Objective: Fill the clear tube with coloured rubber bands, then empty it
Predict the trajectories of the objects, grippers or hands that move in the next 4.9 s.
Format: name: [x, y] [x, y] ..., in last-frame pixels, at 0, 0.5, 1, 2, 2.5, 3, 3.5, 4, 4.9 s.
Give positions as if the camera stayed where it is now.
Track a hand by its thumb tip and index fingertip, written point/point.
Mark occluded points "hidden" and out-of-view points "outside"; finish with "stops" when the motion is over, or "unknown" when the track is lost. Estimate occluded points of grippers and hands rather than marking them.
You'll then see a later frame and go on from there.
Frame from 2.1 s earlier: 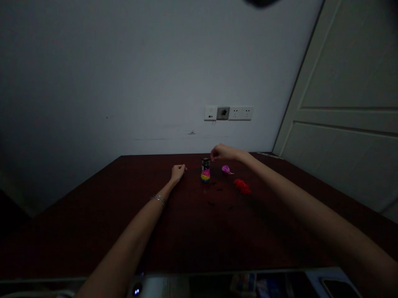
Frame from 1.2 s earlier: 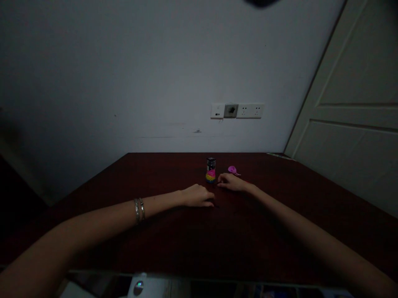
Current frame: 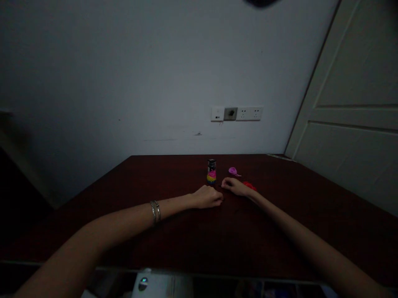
black rubber band: [222, 201] [211, 155] [211, 161] hidden hidden hidden hidden hidden hidden
black rubber band: [221, 186] [221, 186] [221, 186] [215, 154] [212, 160] hidden hidden hidden hidden
black rubber band: [226, 191] [226, 191] [226, 191] [226, 191] [226, 191] [226, 191] [226, 191] [225, 191] [214, 155]
left hand: [219, 201]/[219, 201] [207, 156]/[209, 157] [208, 161]/[209, 162] [192, 166]/[192, 173] [191, 169]/[193, 174] stops
right hand: [222, 186]/[222, 188] [221, 186]/[223, 188] [221, 187]/[224, 188] [218, 155]/[219, 156] [215, 160]/[214, 161] [222, 167]/[219, 168] [240, 210]/[233, 209] [230, 191]/[225, 189] [218, 158]/[214, 155]

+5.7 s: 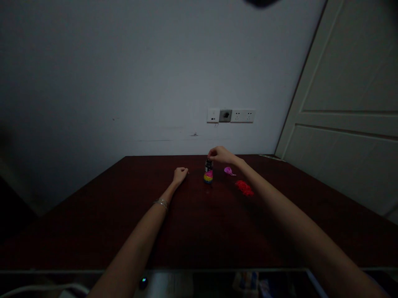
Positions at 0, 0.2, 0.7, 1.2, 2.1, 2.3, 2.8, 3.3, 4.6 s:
clear tube with coloured bands: [208, 172] [208, 172] [208, 172] [208, 172] [209, 170] [210, 171] [209, 173] [210, 171] [218, 169]
left hand: [187, 170]/[189, 174] [187, 170]/[189, 174] [187, 170]/[189, 174] [186, 169]/[188, 173] [214, 173]/[212, 163] [215, 172]/[213, 166] [214, 172]/[213, 169] [214, 171]/[213, 166] [220, 177]/[219, 168]
right hand: [210, 158]/[208, 160] [213, 155]/[211, 156] [212, 187]/[214, 187] [216, 171]/[217, 173] [206, 153]/[210, 163] [204, 151]/[211, 167] [197, 158]/[205, 172] [202, 153]/[211, 165] [242, 184]/[238, 182]

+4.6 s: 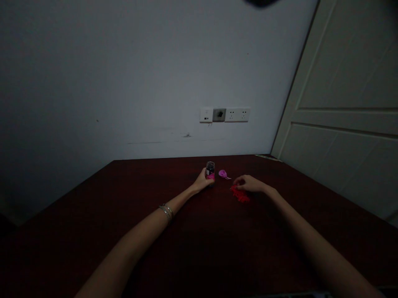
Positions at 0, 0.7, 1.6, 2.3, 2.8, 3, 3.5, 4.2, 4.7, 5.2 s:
bunch of red rubber bands: [235, 188] [234, 187] [227, 168] [209, 162] [210, 164] stops
red rubber band: hidden hidden hidden hidden hidden hidden [210, 195] [210, 195] [210, 194] [211, 186]
left hand: [214, 181]/[212, 171] [190, 172]/[194, 169] [189, 174]/[193, 171] [190, 174]/[195, 171] [191, 174]/[195, 172] [191, 174]/[195, 172] [191, 174]/[195, 172] [191, 172]/[195, 171] [210, 194]/[207, 193] [208, 189]/[208, 189]
right hand: [236, 188]/[233, 186] [238, 187]/[235, 188] [228, 168]/[226, 169] [213, 162]/[210, 164] [214, 165]/[210, 166] [213, 164]/[210, 164] [213, 161]/[210, 161] [233, 181]/[233, 182] [245, 199]/[239, 188] [243, 195]/[242, 195]

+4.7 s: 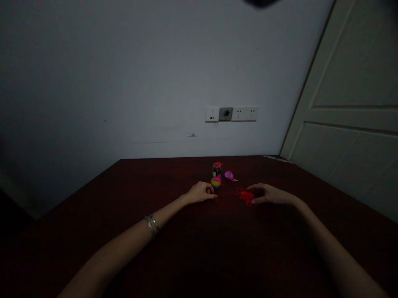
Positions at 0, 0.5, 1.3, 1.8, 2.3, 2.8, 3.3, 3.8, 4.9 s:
red rubber band: [216, 196] [218, 187] [220, 164] hidden hidden hidden hidden hidden hidden
bunch of red rubber bands: [249, 197] [250, 196] [250, 195] [250, 194] [250, 191] [235, 169] [218, 165] [217, 168] [218, 172]
left hand: [217, 196]/[213, 195] [214, 190]/[214, 191] [218, 164]/[218, 166] [201, 154]/[202, 160] [191, 167]/[193, 174] stops
right hand: [253, 202]/[247, 190] [251, 197]/[250, 197] [251, 196]/[250, 197] [251, 194]/[250, 196] [250, 192]/[249, 194] [238, 169]/[235, 170] [220, 164]/[218, 165] [219, 167]/[216, 167] [213, 165]/[217, 169]

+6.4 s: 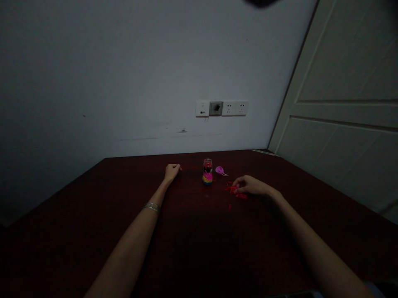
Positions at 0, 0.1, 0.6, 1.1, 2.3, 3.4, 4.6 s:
bunch of red rubber bands: [233, 189] [233, 189] [234, 189] [234, 190] [208, 161] stops
left hand: [179, 166]/[182, 170] [179, 166]/[181, 170] [177, 164]/[180, 169] [177, 165]/[180, 169] [179, 166]/[181, 171] [179, 166]/[182, 171] [243, 196]/[239, 193]
right hand: [235, 192]/[233, 190] [236, 191]/[234, 190] [237, 189]/[236, 190] [238, 190]/[234, 190] [212, 160]/[207, 162] [211, 160]/[206, 163] [245, 177]/[241, 177]

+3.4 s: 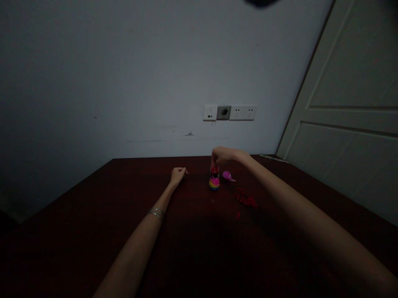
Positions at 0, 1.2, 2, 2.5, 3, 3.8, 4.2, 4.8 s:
bunch of red rubber bands: hidden [249, 200] [249, 200] [251, 193] [222, 154] [216, 165] stops
left hand: [185, 169]/[188, 174] [252, 203]/[247, 200] [247, 199]/[249, 201] [248, 193]/[250, 193] [222, 156]/[223, 155] [216, 166]/[218, 165] [215, 161]/[216, 166] [217, 159]/[216, 167]
right hand: [218, 165]/[213, 168] [253, 183]/[249, 183] stops

